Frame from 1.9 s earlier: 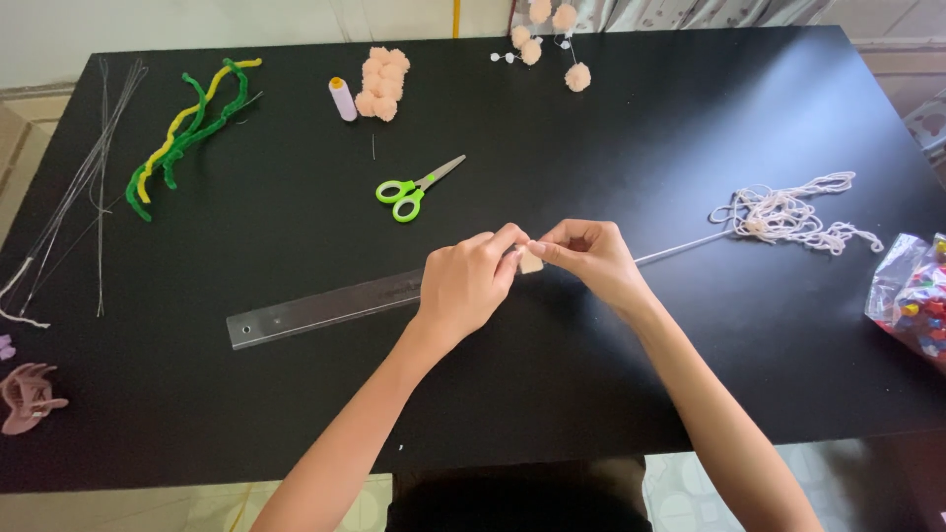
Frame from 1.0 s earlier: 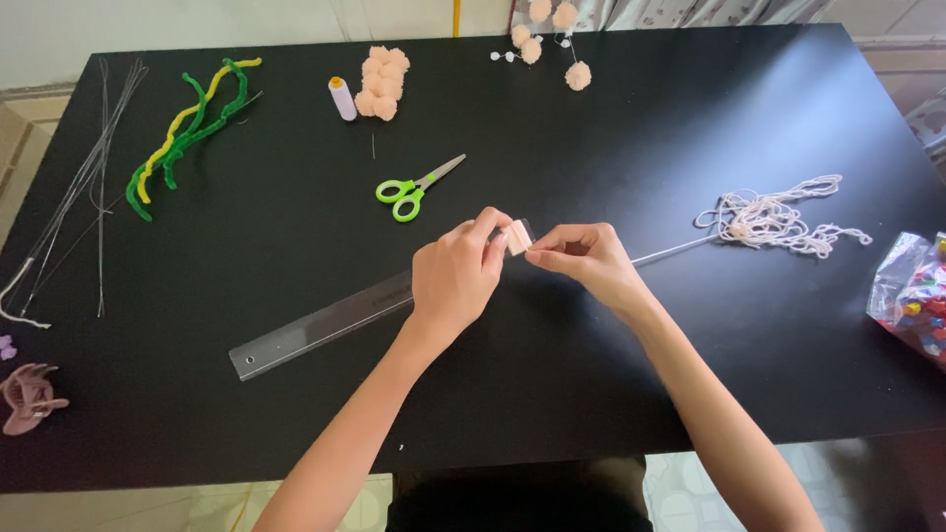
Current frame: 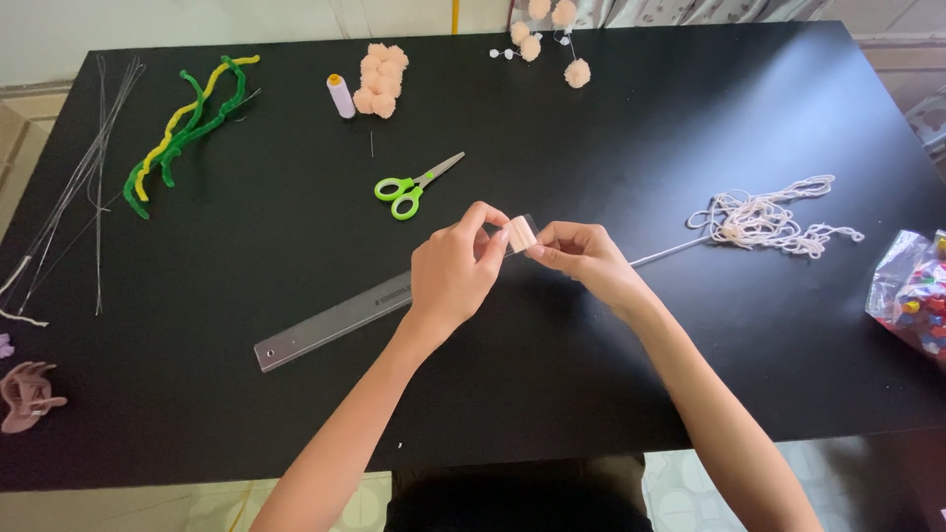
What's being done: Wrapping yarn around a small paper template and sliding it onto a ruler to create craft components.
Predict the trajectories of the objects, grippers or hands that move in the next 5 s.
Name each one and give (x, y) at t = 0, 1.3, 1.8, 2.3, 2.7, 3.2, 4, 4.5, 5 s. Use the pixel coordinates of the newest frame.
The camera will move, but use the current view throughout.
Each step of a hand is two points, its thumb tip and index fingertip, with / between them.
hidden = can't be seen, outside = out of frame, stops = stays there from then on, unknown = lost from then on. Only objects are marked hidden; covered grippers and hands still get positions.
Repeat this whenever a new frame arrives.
clear plastic ruler: (396, 294) (405, 279) (405, 279) (402, 280) (394, 281) (387, 286) (377, 297) (381, 300) (388, 301)
pale peach yarn: (760, 220) (746, 228) (742, 228) (740, 229) (739, 230) (738, 231) (730, 234) (725, 236) (723, 237)
left hand: (504, 234)/(506, 224) (521, 265)/(530, 257) (522, 273)/(530, 266) (521, 277)/(529, 272) (517, 277)/(523, 279) (513, 272)/(520, 268) (504, 253)/(510, 244) (501, 241)/(505, 232) (502, 236)/(504, 227)

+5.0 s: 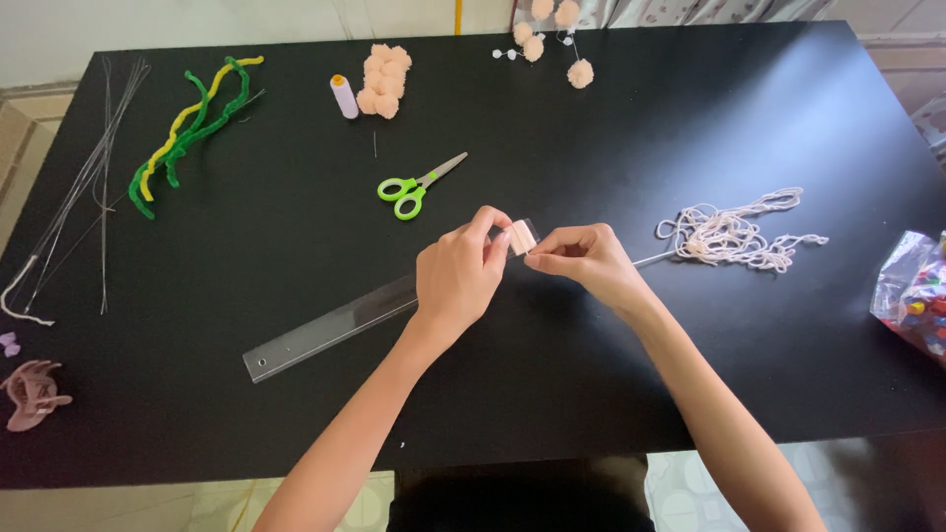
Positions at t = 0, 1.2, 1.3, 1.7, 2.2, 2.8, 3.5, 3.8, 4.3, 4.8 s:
clear plastic ruler: (390, 300) (402, 289) (402, 286) (404, 281) (407, 278) (408, 278) (396, 287) (397, 285) (387, 291) (353, 292)
pale peach yarn: (726, 236) (717, 239) (716, 240) (711, 242) (709, 244) (706, 245) (704, 245) (708, 243) (712, 237) (814, 214)
left hand: (504, 236)/(506, 227) (514, 246)/(517, 239) (514, 249)/(520, 242) (518, 257)/(524, 253) (522, 264)/(528, 261) (523, 274)/(529, 269) (517, 271)/(528, 262) (519, 270)/(527, 266) (513, 248)/(516, 245) (479, 223)/(481, 224)
right hand: (532, 262)/(525, 262) (536, 249)/(535, 263) (537, 248)/(536, 263) (537, 247)/(538, 265) (538, 245)/(538, 265) (536, 245)/(539, 263) (531, 250)/(538, 260) (534, 249)/(540, 258) (652, 275)/(656, 255) (915, 174)/(922, 164)

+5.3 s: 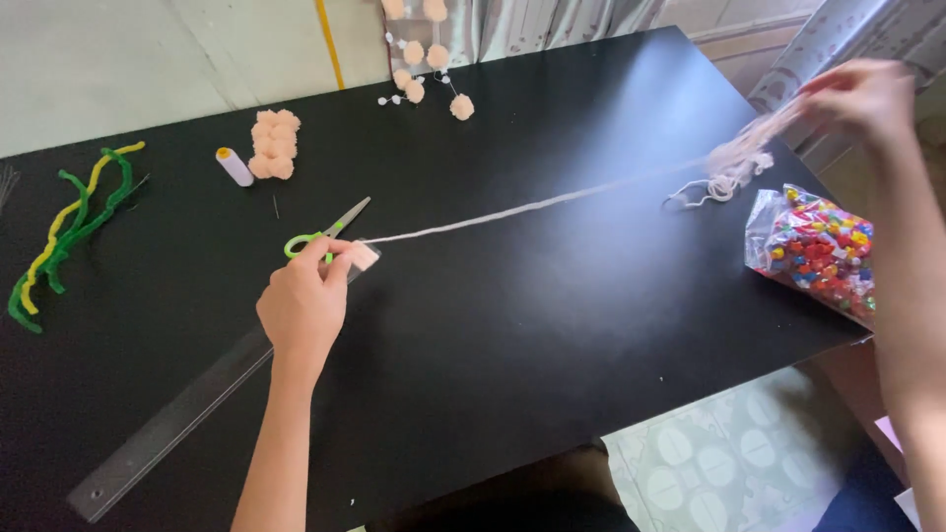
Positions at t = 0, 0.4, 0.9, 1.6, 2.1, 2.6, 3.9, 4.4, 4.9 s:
clear plastic ruler: (236, 369) (295, 339) (278, 348) (298, 347) (310, 340) (317, 328) (298, 336) (297, 350) (306, 351)
pale peach yarn: (739, 160) (711, 175) (692, 175) (679, 176) (681, 177) (684, 176) (681, 178) (679, 179) (673, 181)
left hand: (346, 255)/(347, 257) (416, 276)/(425, 270) (398, 262)/(406, 261) (394, 262)/(401, 255) (400, 263)/(405, 260) (418, 286)/(421, 285) (421, 295)/(422, 304) (404, 279)/(414, 271) (397, 268)/(407, 255)
right hand: (799, 102)/(802, 91) (542, 199)/(531, 192) (438, 259)/(453, 274) (431, 286)/(431, 297) (435, 280)/(433, 292) (442, 268)/(443, 287) (442, 271)/(447, 287) (438, 280)/(435, 292) (435, 283)/(428, 294)

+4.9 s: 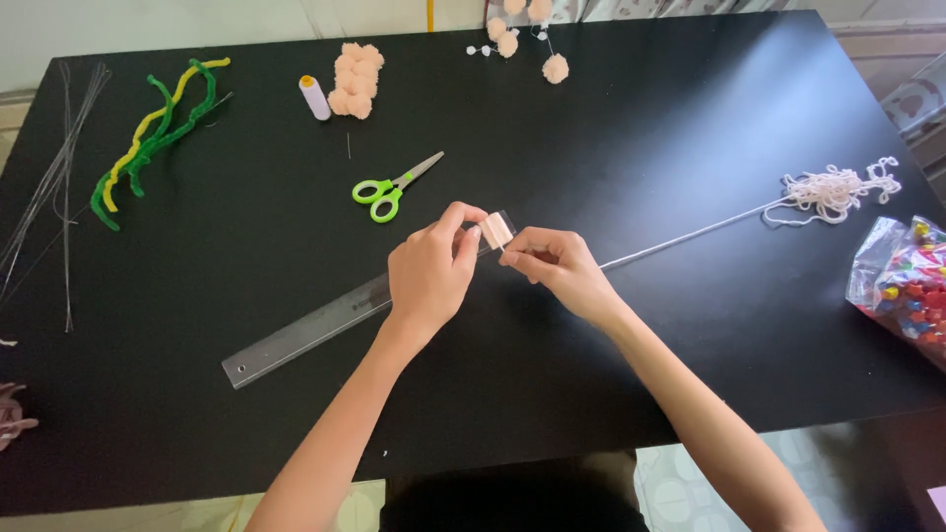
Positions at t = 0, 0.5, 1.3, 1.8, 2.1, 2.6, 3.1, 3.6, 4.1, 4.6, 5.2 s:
clear plastic ruler: (370, 300) (375, 293) (387, 280) (390, 280) (388, 280) (384, 281) (369, 282) (363, 287) (360, 295) (365, 298) (372, 296)
pale peach yarn: (831, 191) (829, 190) (822, 192) (816, 192) (813, 194) (813, 194) (810, 197) (808, 198) (804, 201) (794, 203) (789, 206)
left hand: (474, 232)/(486, 220) (477, 232)/(484, 224) (496, 262)/(496, 260) (501, 269)/(501, 273) (502, 271)/(499, 280) (501, 272)/(496, 283) (492, 262)/(492, 272) (488, 258)/(496, 247) (484, 248)/(490, 245) (475, 233)/(485, 226) (477, 229)/(486, 219)
right hand: (510, 255)/(500, 264) (510, 250)/(509, 264) (518, 254)/(520, 270) (517, 244)/(518, 266) (517, 241)/(520, 263) (518, 242)/(519, 258) (513, 247)/(518, 264) (512, 251)/(509, 263) (511, 256)/(505, 264) stops

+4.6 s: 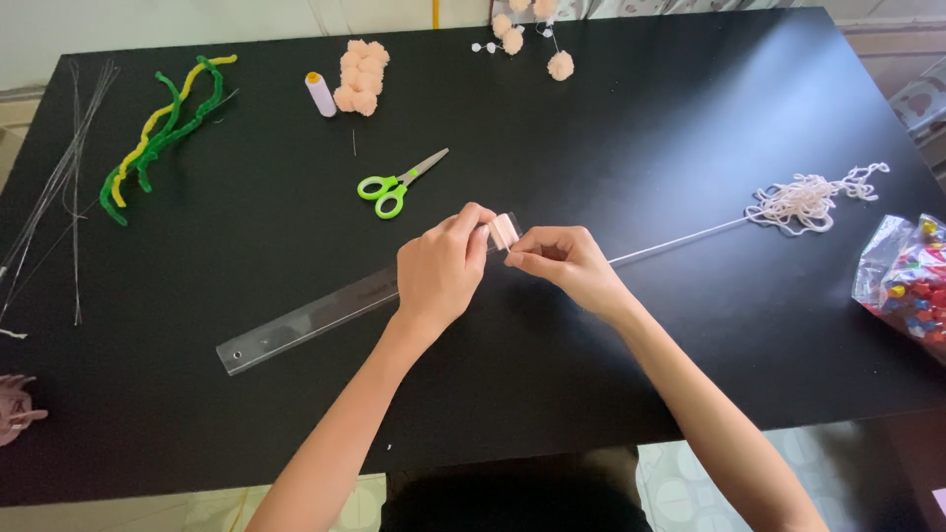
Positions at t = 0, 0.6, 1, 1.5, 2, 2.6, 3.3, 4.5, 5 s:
clear plastic ruler: (370, 293) (377, 291) (380, 287) (397, 278) (399, 276) (394, 277) (377, 283) (374, 300) (380, 294)
pale peach yarn: (800, 199) (795, 202) (793, 205) (788, 205) (783, 207) (778, 209) (774, 210) (755, 219) (751, 219)
left hand: (480, 229)/(489, 222) (481, 225)/(490, 215) (481, 227)/(493, 222) (501, 249)/(505, 251) (507, 264)/(506, 267) (506, 269)/(507, 278) (496, 257)/(506, 258) (479, 228)/(483, 229) (482, 233)/(487, 234)
right hand: (511, 257)/(503, 263) (510, 258)/(504, 265) (512, 254)/(514, 268) (525, 250)/(530, 268) (523, 241)/(526, 266) (523, 239)/(528, 261) (518, 245)/(523, 263) (509, 260)/(501, 266) (517, 256)/(516, 271)

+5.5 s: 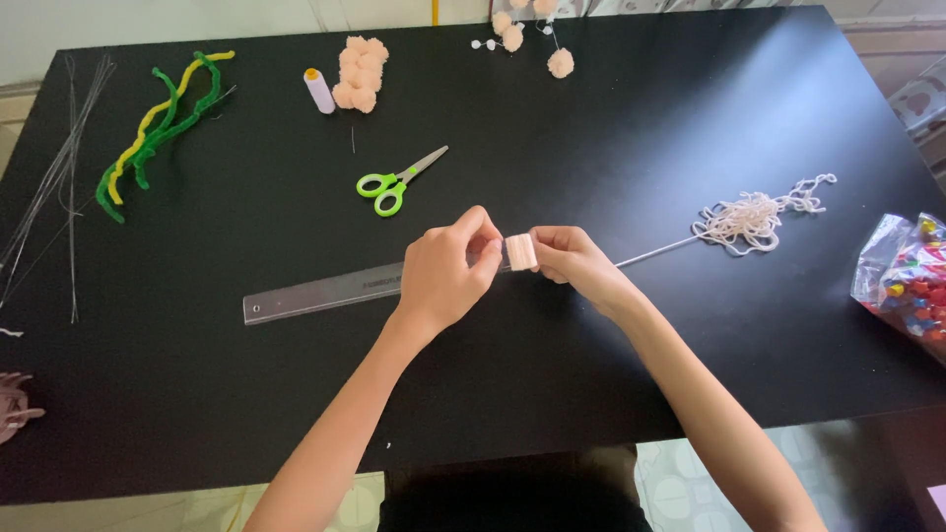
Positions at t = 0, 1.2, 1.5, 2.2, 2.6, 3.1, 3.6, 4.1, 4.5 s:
clear plastic ruler: (392, 281) (393, 272) (386, 273) (370, 285) (369, 293) (375, 296) (384, 291) (399, 279) (393, 274)
pale peach yarn: (745, 219) (735, 223) (736, 224) (732, 227) (719, 230) (713, 233) (712, 232) stops
left hand: (497, 242)/(499, 247) (507, 267)/(504, 277) (505, 262)/(504, 273) (492, 245)/(498, 243) (484, 232)/(491, 229) (482, 225)/(491, 225) (486, 229)/(495, 227) (509, 257)/(511, 249) (511, 272)/(513, 273)
right hand: (525, 247)/(527, 264) (520, 239)/(523, 259) (520, 242)/(525, 261) (516, 247)/(513, 256) (512, 254)/(507, 262) (509, 258)/(503, 265) (516, 254)/(513, 264) (526, 253)/(526, 263) (525, 241)/(532, 257)

